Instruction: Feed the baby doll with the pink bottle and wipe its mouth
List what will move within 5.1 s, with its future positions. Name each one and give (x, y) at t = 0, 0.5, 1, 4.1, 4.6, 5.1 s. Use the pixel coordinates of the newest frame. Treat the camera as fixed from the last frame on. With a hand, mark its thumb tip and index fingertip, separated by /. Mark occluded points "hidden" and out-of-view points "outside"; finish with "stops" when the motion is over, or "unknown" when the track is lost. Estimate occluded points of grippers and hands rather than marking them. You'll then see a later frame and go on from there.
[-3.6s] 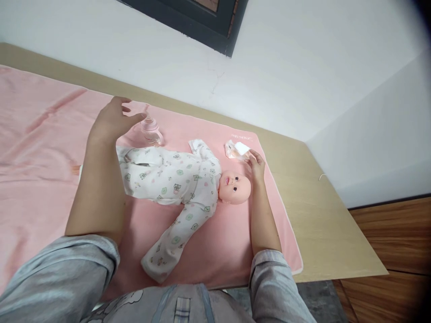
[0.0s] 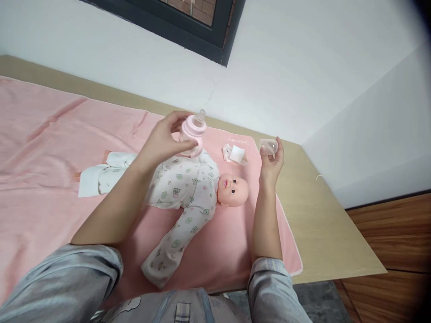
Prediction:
pink baby bottle: (192, 136) (216, 156) (219, 156) (260, 166) stops
clear bottle cap: (268, 147) (236, 150) (236, 151) (270, 159) stops
left hand: (195, 144)/(195, 118) (218, 168)/(223, 142) (221, 167)/(223, 142) unknown
right hand: (264, 147)/(278, 138) (225, 161)/(241, 134) (216, 164)/(250, 132) (276, 173)/(274, 174) (276, 174)/(274, 173) (269, 167)/(270, 166)

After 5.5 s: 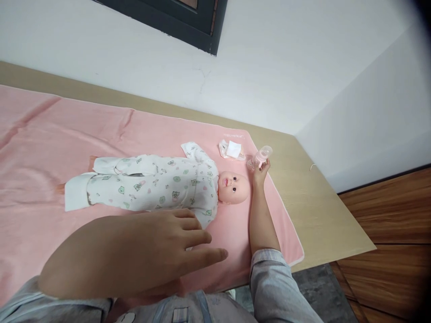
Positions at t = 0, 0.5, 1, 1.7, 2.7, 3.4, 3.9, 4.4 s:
pink baby bottle: (258, 160) (259, 160) (259, 160) (235, 143) (209, 156) (145, 129) (139, 134) (133, 139)
clear bottle cap: (266, 152) (267, 152) (267, 152) (251, 128) (227, 154) (259, 161) (253, 167) (253, 166)
right hand: (256, 161)/(267, 158) (251, 162)/(265, 157) (251, 163)/(264, 158) (226, 156)/(237, 138) (221, 165)/(243, 129) (254, 160)/(265, 153) (251, 163)/(261, 160) (258, 162)/(262, 160)

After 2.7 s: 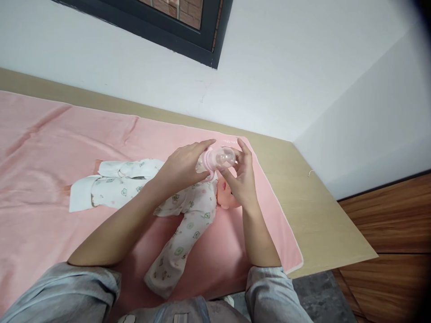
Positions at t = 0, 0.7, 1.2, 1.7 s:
pink baby bottle: (209, 161) (149, 135) (143, 140) (137, 144)
clear bottle cap: (225, 158) (257, 166) (251, 172) (252, 171)
left hand: (209, 170)/(215, 142) (153, 143)/(144, 123) unknown
right hand: (219, 168)/(240, 135) (252, 165)/(263, 159) (250, 168)/(259, 165) (256, 167)/(260, 166)

